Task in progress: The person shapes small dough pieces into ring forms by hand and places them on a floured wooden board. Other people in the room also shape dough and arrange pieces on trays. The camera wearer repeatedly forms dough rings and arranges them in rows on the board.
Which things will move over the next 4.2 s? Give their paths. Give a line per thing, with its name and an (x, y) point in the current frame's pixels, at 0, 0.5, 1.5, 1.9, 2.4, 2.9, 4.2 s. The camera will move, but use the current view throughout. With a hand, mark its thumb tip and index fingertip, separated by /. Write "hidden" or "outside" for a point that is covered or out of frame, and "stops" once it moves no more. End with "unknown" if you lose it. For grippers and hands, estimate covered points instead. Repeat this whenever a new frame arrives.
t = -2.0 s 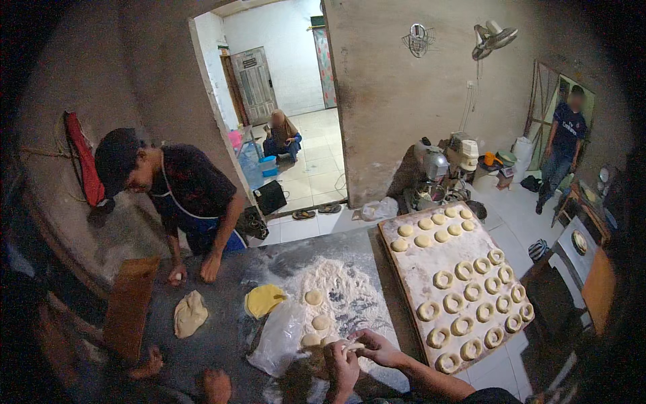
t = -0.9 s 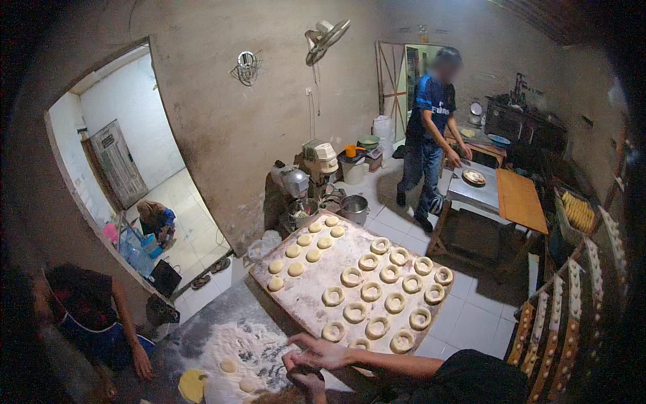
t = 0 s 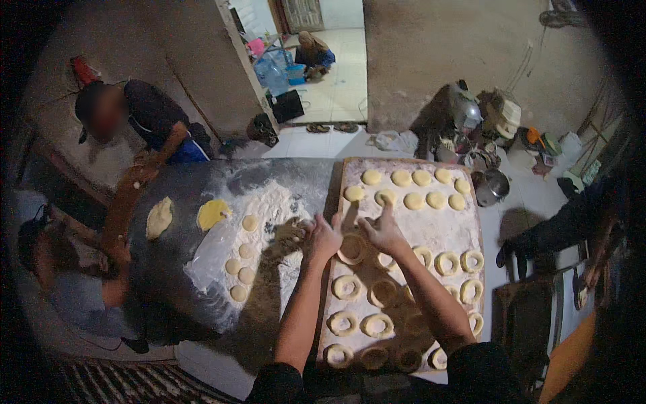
dough piece shaped into a ring: (249, 222) (249, 222) (230, 244) (230, 267) (255, 273) (259, 281) (259, 281)
left hand: (344, 219)/(324, 214) (346, 260)/(326, 226) (233, 251)/(234, 246) (233, 269)/(228, 258) (253, 265)/(255, 258) (262, 236)/(296, 253) (246, 188)/(276, 204)
right hand: (363, 224)/(379, 203) (358, 250)/(362, 223) (237, 250)/(240, 237) (240, 271)/(241, 252) (249, 265)/(257, 253) (255, 247)/(251, 240) (258, 195)/(259, 190)

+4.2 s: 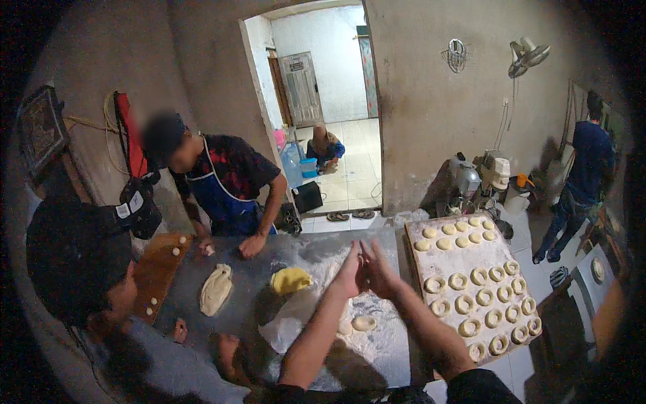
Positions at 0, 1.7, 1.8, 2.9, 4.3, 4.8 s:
dough piece shaped into a ring: (364, 323) (435, 302) (443, 296) hidden (427, 264) (427, 264)
left hand: (355, 239)/(376, 251) (417, 311)/(414, 303) (428, 292)/(429, 290) (439, 237)/(438, 238) (359, 320)/(352, 313) (317, 353)/(315, 350)
right hand: (374, 240)/(358, 244) (442, 305)/(442, 290) (452, 290)/(447, 277) (449, 232)/(440, 228) (413, 271)/(407, 269) (380, 306)/(370, 300)

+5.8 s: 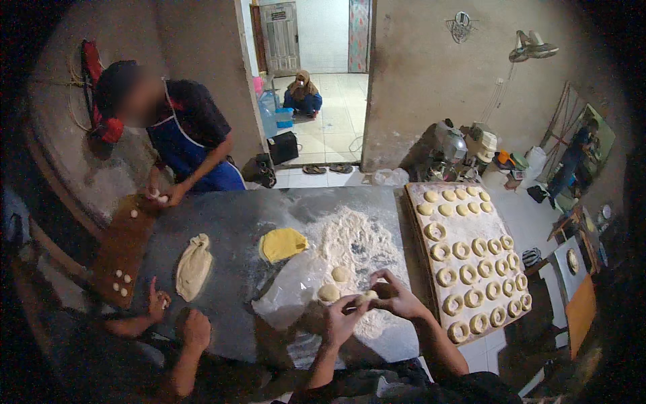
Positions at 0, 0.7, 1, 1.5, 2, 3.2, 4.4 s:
dough piece shaped into a ring: (367, 297) (385, 296) (427, 285) (485, 236) (458, 215) (459, 231) (459, 231)
dough piece shaped into a ring: (341, 274) (341, 274) (341, 274) (341, 274) (341, 274) (341, 269) (395, 285)
left hand: (366, 304)/(361, 298) (382, 294)/(381, 287) (409, 279)/(405, 271) (470, 224)/(469, 220) (452, 207)/(435, 200) (340, 292)/(328, 288) (386, 280)/(383, 274)
right hand: (372, 304)/(375, 282) (395, 287)/(391, 279) (430, 268)/(418, 257) (485, 222)/(481, 216) (460, 206)/(466, 200) (343, 277)/(338, 264) (404, 260)/(393, 253)

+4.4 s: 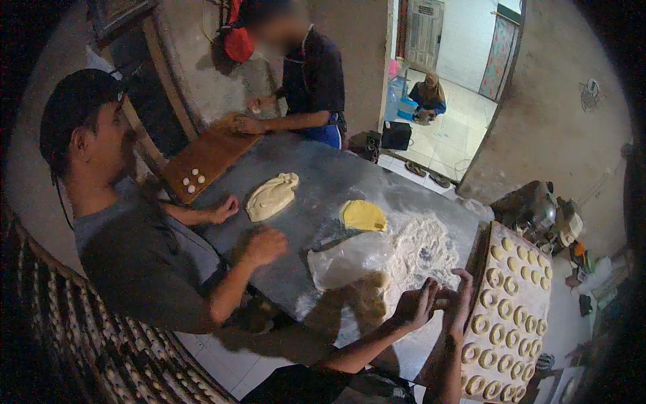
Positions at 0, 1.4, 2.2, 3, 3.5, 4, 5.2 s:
dough piece shaped into a ring: (441, 299) (525, 289) (528, 294) stops
dough piece shaped into a ring: (380, 277) (380, 277) (441, 285) (442, 298) (441, 307) (465, 307) (572, 311)
left hand: (435, 291)/(435, 285) (523, 278)/(521, 256) (436, 297)/(437, 274) (493, 288)/(485, 279) (432, 312)/(429, 305) (458, 304)/(453, 290) (558, 295)/(556, 293)
right hand: (460, 280)/(453, 271) (521, 287)/(533, 279) (445, 290)/(442, 283) (443, 301)/(453, 283) (436, 313)/(450, 299) (472, 299)/(469, 287) (577, 304)/(571, 293)

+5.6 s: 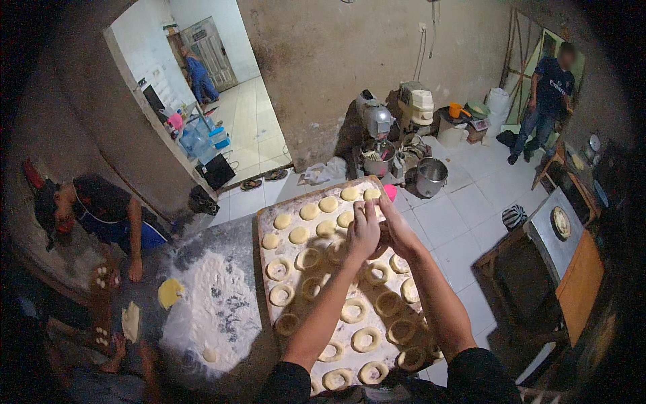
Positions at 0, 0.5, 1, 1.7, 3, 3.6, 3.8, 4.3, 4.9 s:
dough piece shaped into a ring: (384, 230) (382, 234) (371, 245) stops
dough piece shaped into a ring: (210, 355) (210, 355) (210, 355) (211, 342) (366, 253) (399, 218) (400, 231) (377, 239) (387, 236)
left hand: (378, 209)/(370, 202) (375, 244)/(359, 215) (248, 326)/(237, 317) (214, 347)/(214, 340) (351, 243)/(354, 238) (390, 205)/(376, 196) (392, 226)/(375, 202) (371, 244)/(352, 215) (359, 214)/(353, 206)
right hand: (384, 200)/(372, 202) (383, 239)/(392, 213) (252, 318)/(248, 311) (216, 348)/(212, 328) (384, 232)/(370, 227) (402, 205)/(410, 190) (402, 225)/(415, 199) (386, 253)/(379, 238) (379, 205)/(382, 201)

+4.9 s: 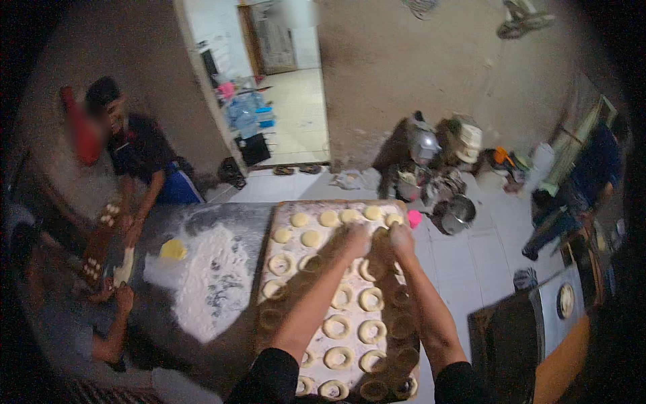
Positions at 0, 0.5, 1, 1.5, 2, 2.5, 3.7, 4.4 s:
dough piece shaped into a ring: (392, 232) (208, 291) (178, 293) (178, 309) (187, 293) (293, 272) (371, 236) hidden
small round dough piece: (360, 232) (196, 307) hidden hidden hidden (187, 315) stops
left hand: (366, 234)/(362, 225) (207, 306)/(203, 297) (192, 299)/(194, 296) (197, 312)/(193, 304) (206, 296)/(213, 291) (301, 259)/(303, 252) (362, 231)/(348, 208) (351, 239)/(345, 229)
right hand: (389, 229)/(393, 226) (224, 290)/(223, 283) (198, 299)/(198, 290) (196, 306)/(197, 285) (205, 291)/(218, 275) (308, 260)/(309, 245) (372, 231)/(387, 212) (392, 215)/(398, 208)

